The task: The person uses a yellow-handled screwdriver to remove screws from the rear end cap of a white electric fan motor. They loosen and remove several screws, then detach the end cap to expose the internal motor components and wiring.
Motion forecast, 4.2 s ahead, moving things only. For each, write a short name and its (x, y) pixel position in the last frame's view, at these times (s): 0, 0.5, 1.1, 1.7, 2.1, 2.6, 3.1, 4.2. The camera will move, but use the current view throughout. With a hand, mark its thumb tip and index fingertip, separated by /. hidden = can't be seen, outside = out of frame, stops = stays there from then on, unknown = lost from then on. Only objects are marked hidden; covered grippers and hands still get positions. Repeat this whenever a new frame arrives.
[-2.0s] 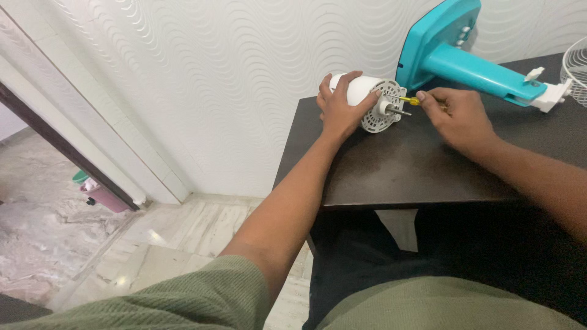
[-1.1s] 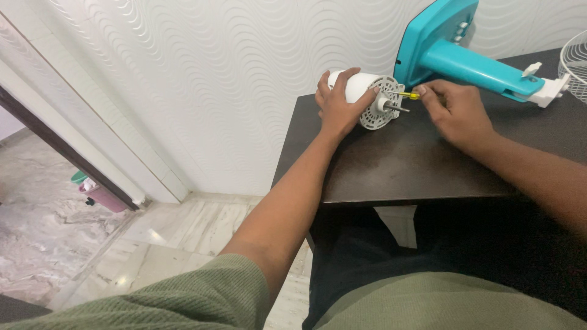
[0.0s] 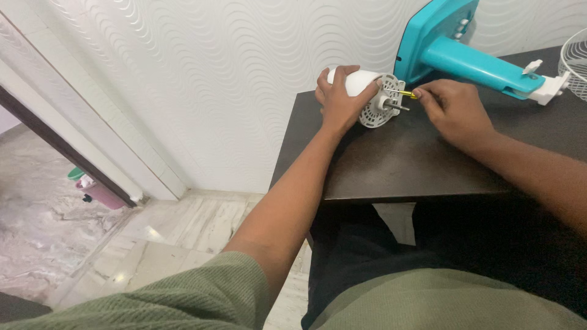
yellow-handled screwdriver: (413, 94) (413, 100) (416, 99) (426, 78) (420, 72) (407, 57) (413, 76) (409, 95)
right hand: (418, 95)/(416, 92) (410, 107)/(405, 90) (414, 108)/(408, 98) (415, 78)/(415, 77) (405, 74)/(411, 73) (393, 46)/(408, 54) (411, 54)/(427, 67) (414, 96)/(411, 98)

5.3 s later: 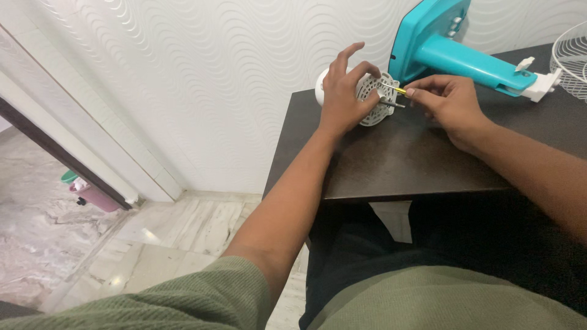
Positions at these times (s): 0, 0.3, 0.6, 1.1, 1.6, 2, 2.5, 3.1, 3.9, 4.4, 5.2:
yellow-handled screwdriver: (404, 92) (404, 92) (404, 94) (412, 94) (415, 90) (413, 72) (399, 58) (419, 57) (463, 59) (417, 93) (439, 96)
left hand: (376, 93)/(374, 78) (378, 91)/(377, 79) (379, 91)/(378, 78) (378, 93)/(380, 58) (367, 77)/(358, 61) (370, 83)/(357, 69) (372, 89)/(359, 70) (373, 89)/(358, 70) (376, 89)/(355, 67) (398, 97)/(408, 88) (416, 97)/(428, 85)
right hand: (408, 95)/(405, 92) (410, 93)/(407, 92) (409, 94)/(406, 93) (410, 104)/(408, 95) (410, 91)/(407, 85) (409, 75)/(408, 67) (395, 41)/(386, 38) (421, 46)/(432, 30) (465, 64)/(472, 62) (434, 94)/(433, 90) (476, 99)/(476, 90)

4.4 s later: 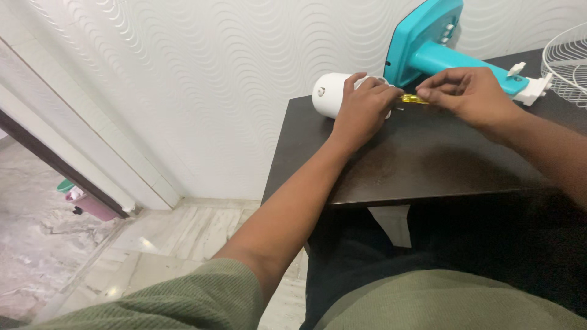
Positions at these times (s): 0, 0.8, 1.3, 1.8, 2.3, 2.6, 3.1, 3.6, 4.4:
yellow-handled screwdriver: (410, 98) (431, 100) (507, 122) (508, 117) (509, 117) (508, 115) (458, 96) (422, 97) (403, 102)
left hand: (391, 102)/(400, 93) (409, 102)/(420, 90) (485, 128)/(491, 118) (489, 124)/(491, 114) (491, 125)/(492, 115) (491, 121)/(492, 112) (432, 97)/(452, 82) (375, 67)/(367, 64) (365, 85)/(365, 78)
right hand: (426, 98)/(425, 94) (468, 103)/(467, 94) outside outside outside outside/(583, 73) (465, 98)/(462, 82) (423, 98)/(422, 97) (403, 103)/(400, 102)

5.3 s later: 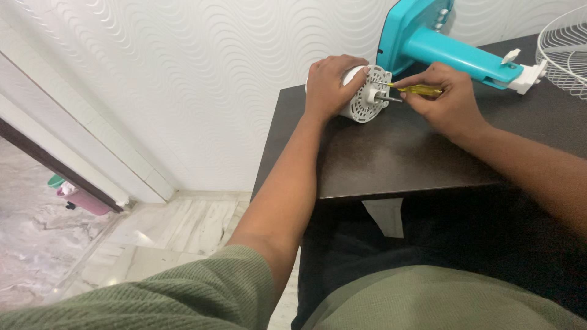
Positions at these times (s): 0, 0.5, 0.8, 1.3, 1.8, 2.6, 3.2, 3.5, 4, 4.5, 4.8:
yellow-handled screwdriver: (407, 88) (410, 86) (411, 85) (408, 85) (404, 80) (403, 77) (409, 70) (408, 66) (404, 68) (411, 70) (412, 97)
left hand: (366, 72)/(366, 65) (366, 70)/(366, 64) (367, 69)/(367, 64) (367, 70)/(367, 65) (367, 70)/(366, 67) (369, 69)/(369, 66) (369, 70)/(369, 68) (369, 71)/(370, 68) (372, 72)/(374, 69) (372, 73)/(375, 69) (352, 62)/(350, 61)
right hand: (406, 96)/(400, 87) (405, 86)/(402, 81) (407, 81)/(403, 79) (409, 81)/(402, 80) (399, 89)/(394, 77) (398, 88)/(399, 76) (400, 79)/(408, 70) (401, 73)/(409, 63) (400, 59)/(412, 56) (404, 57)/(415, 58) (419, 98)/(412, 97)

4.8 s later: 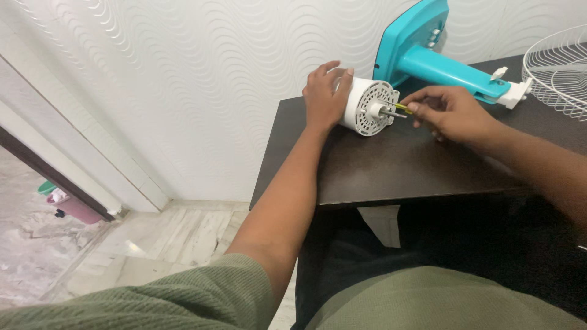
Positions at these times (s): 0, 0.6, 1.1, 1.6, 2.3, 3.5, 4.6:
yellow-handled screwdriver: (407, 109) (411, 109) (408, 106) (409, 102) (408, 91) stops
left hand: (350, 75)/(348, 74) (369, 82)/(365, 80) (373, 86)/(375, 79) (373, 87)/(374, 79) (374, 90)/(374, 80) (373, 80)/(375, 79) (373, 79)/(374, 79)
right hand: (414, 111)/(408, 109) (412, 104)/(406, 104) (411, 102)/(404, 102) (408, 110)/(402, 102) (406, 101)/(398, 90) (399, 92)/(405, 86) (399, 95)/(405, 86)

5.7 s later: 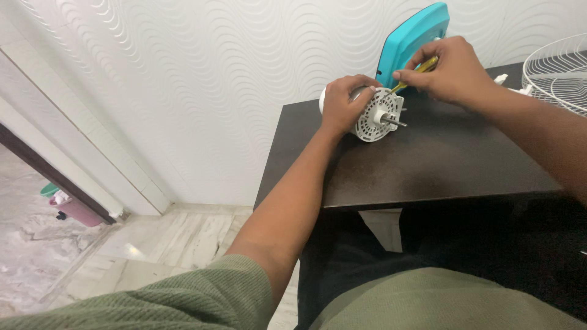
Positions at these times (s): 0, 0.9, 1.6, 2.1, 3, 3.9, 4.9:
yellow-handled screwdriver: (407, 81) (410, 87) (401, 130) (413, 111) (418, 120) (404, 119) (407, 117)
left hand: (372, 89)/(378, 86) (378, 91)/(380, 90) (336, 85)/(336, 86) (343, 77)/(332, 70) (375, 140)/(385, 82) stops
right hand: (399, 78)/(413, 76) (407, 63)/(414, 83) (398, 140)/(391, 126) (410, 119)/(407, 106) (421, 119)/(422, 123) (404, 127)/(401, 117) (405, 122)/(403, 115)

